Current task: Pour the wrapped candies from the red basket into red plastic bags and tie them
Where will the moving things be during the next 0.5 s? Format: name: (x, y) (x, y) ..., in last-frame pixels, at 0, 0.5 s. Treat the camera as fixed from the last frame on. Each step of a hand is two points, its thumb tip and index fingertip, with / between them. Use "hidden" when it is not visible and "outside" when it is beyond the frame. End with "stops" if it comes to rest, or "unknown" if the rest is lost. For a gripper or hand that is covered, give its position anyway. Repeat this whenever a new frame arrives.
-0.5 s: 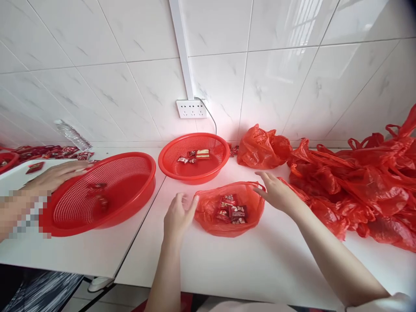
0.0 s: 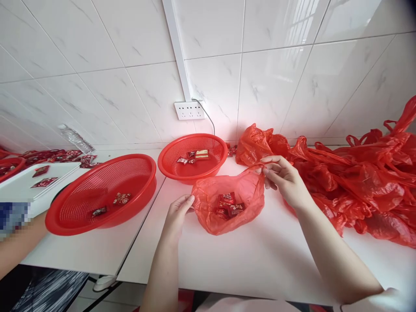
left hand: (195, 197)/(198, 202) (219, 203)/(205, 180)
right hand: (264, 171)/(260, 164) (224, 184)/(228, 191)

